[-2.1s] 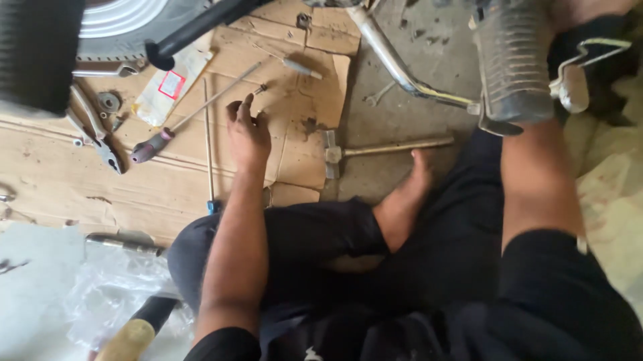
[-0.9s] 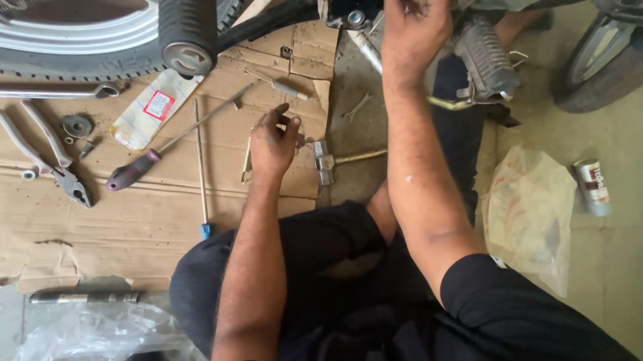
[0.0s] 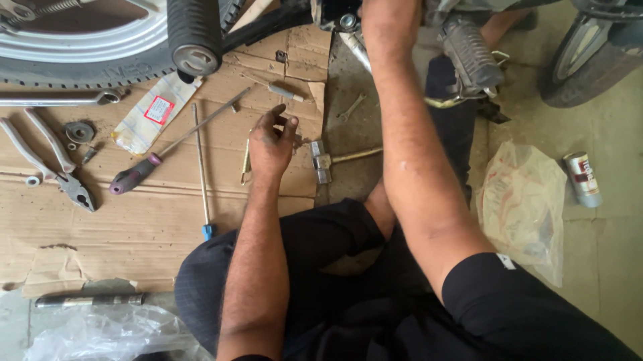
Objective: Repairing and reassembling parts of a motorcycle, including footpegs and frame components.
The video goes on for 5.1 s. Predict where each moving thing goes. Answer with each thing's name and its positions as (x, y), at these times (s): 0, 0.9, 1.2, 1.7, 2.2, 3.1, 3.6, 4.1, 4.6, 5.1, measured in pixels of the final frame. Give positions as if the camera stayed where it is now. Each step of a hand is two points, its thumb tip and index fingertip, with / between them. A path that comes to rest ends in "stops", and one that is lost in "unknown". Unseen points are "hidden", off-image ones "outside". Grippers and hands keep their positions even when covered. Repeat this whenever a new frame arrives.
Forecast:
left hand: (294, 121)/(283, 107) (293, 122)/(282, 108) (292, 123)/(281, 107) (288, 124)/(278, 110) (291, 120)/(281, 104) (298, 123)/(289, 108) (388, 2)/outside outside outside outside
right hand: outside outside outside outside outside outside outside outside/(389, 10) (400, 38)/(384, 53) (437, 100)/(428, 90)

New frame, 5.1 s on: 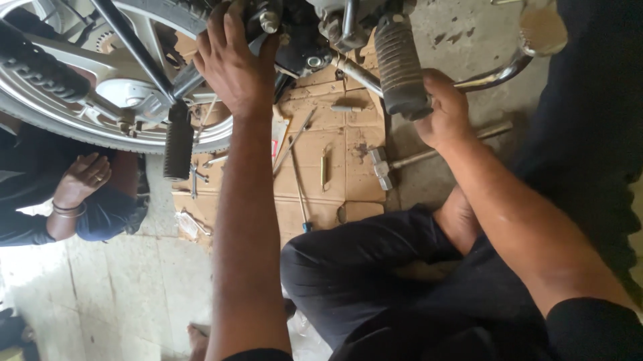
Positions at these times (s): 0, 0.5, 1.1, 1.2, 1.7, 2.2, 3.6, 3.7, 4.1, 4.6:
chrome brake pedal lever: (452, 88) (448, 84) (447, 87) (447, 86) (448, 84) (446, 78) (446, 69) (445, 68) (446, 68) (443, 58)
left hand: (274, 34)/(231, 4) (273, 49)/(229, 3) (285, 40)/(226, 2) (286, 37)/outside (291, 32)/outside (285, 38)/outside (285, 31)/outside (286, 32)/outside (284, 33)/outside (288, 39)/(229, 8)
right hand: (428, 82)/(415, 71) (420, 78)/(419, 82) (423, 80)/(422, 78) (424, 80)/(422, 77) (427, 74)/(422, 77) (424, 73)/(424, 75) (423, 62)/(422, 61) (423, 62)/(422, 59) (420, 60)/(423, 65) (418, 56)/(423, 59)

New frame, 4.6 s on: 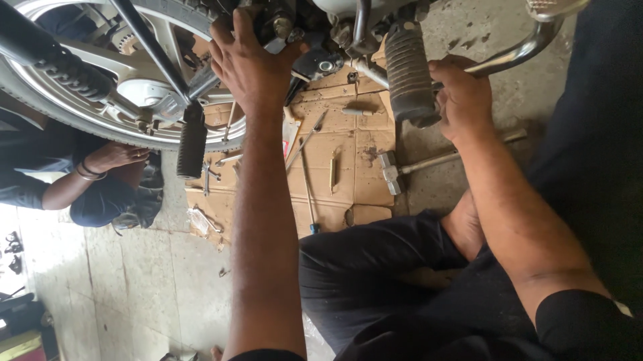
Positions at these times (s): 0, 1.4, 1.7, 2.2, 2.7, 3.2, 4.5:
left hand: (306, 47)/(249, 16) (286, 41)/(295, 28) (305, 43)/(297, 26) (300, 38)/(290, 34) (286, 47)/(287, 56) (300, 44)/(292, 50) (304, 45)/(294, 39)

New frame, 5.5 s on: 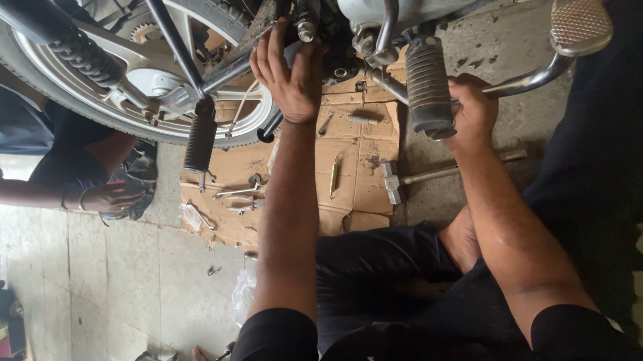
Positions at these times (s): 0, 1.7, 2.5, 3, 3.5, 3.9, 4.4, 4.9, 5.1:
small open-end wrench: (210, 175) hidden hidden hidden hidden hidden hidden (191, 196) (201, 202)
chrome brake pedal lever: (480, 93) (453, 66) stops
right hand: (459, 84)/(456, 91) (426, 132)/(418, 127) (429, 144)/(433, 144) (392, 198)/(391, 162) (387, 190)/(388, 158) (386, 187)/(388, 156) (381, 186)/(381, 154) (383, 188)/(381, 159) (381, 189)/(378, 160)

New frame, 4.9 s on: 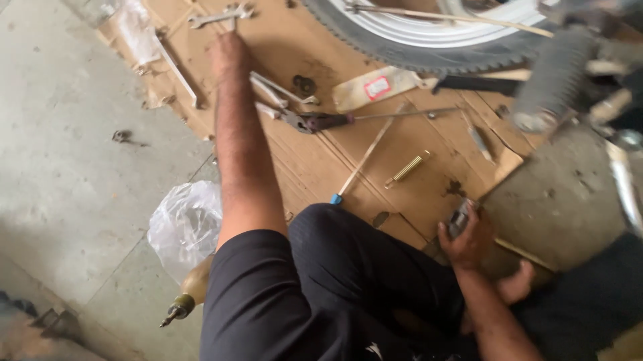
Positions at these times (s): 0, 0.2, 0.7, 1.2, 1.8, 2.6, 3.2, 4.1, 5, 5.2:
small open-end wrench: (230, 24) (231, 48) (351, 171) outside outside (610, 162) (637, 163) (629, 156) (639, 164) (635, 164)
left hand: (235, 44)/(234, 44) (249, 53)/(246, 53) (351, 121)/(359, 112) outside outside (518, 140)/(518, 108) (488, 155)/(474, 145) (487, 154)/(480, 145) (484, 151)/(477, 144) (482, 152)/(477, 145)
right hand: (439, 223)/(469, 204) (440, 224)/(471, 205) (458, 228)/(500, 200) outside outside (614, 158)/(605, 152) (642, 159)/(634, 156) (641, 150)/(627, 148) outside/(639, 157) outside

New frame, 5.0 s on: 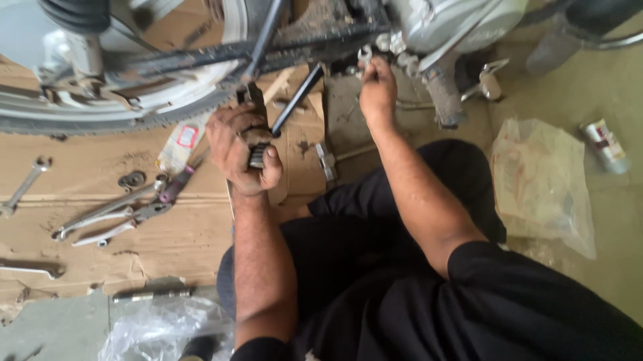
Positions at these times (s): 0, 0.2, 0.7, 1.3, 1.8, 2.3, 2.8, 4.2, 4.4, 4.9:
small open-end wrench: (367, 64) (366, 65) (351, 59) (365, 61) (349, 54) (366, 60) (367, 62) (385, 45) (388, 29) (392, 16)
left hand: (272, 140)/(267, 136) (272, 141)/(268, 136) (270, 143)/(265, 140) (273, 139)/(268, 136) (273, 137)/(268, 134) (277, 139)/(271, 134) (276, 143)/(270, 138) (300, 137)/(279, 126) (314, 116)/(297, 102) (310, 78)/(288, 61)
right hand: (370, 61)/(363, 60) (373, 64)/(368, 60) (350, 67)/(347, 60) (368, 59)/(362, 57) (352, 60)/(347, 53) (371, 57)/(367, 55) (375, 57)/(371, 53) (385, 38)/(380, 47) (389, 19)/(379, 30) outside

